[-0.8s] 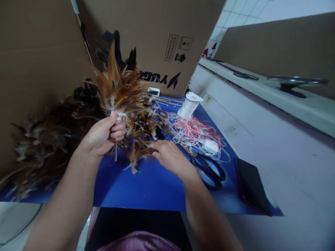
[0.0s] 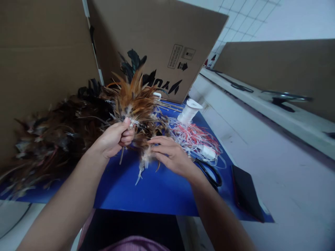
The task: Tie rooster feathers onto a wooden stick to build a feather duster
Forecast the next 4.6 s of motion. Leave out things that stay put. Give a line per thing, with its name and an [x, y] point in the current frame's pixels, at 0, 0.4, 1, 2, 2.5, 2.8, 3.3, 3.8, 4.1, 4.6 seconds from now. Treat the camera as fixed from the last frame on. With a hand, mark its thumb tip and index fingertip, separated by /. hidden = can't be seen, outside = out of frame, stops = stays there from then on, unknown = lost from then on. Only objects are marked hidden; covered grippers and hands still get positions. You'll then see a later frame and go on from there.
feather duster on wooden stick: [131, 105] [146, 112] [153, 116] [156, 117] [153, 117] [155, 119] [158, 122] [159, 123] [161, 126] [164, 128]
small tuft of brown feathers: [149, 150] [173, 140] [153, 135] [149, 130] hidden hidden hidden hidden hidden hidden
left hand: [132, 118]/[128, 131] [144, 127]/[138, 139] [152, 133]/[142, 142] [155, 139]/[145, 146] [153, 136]/[143, 145] [155, 138]/[151, 148] [157, 141]/[150, 149] [156, 142]/[153, 150] [156, 146]/[153, 145] [156, 144]/[154, 150]
right hand: [154, 153]/[148, 155] [168, 145]/[178, 146] [162, 140]/[156, 142] [158, 134]/[157, 136] [153, 157]/[151, 155] [155, 140]/[154, 148] [155, 139]/[157, 146] [156, 142]/[157, 143] [155, 136]/[156, 141] [157, 137]/[159, 142]

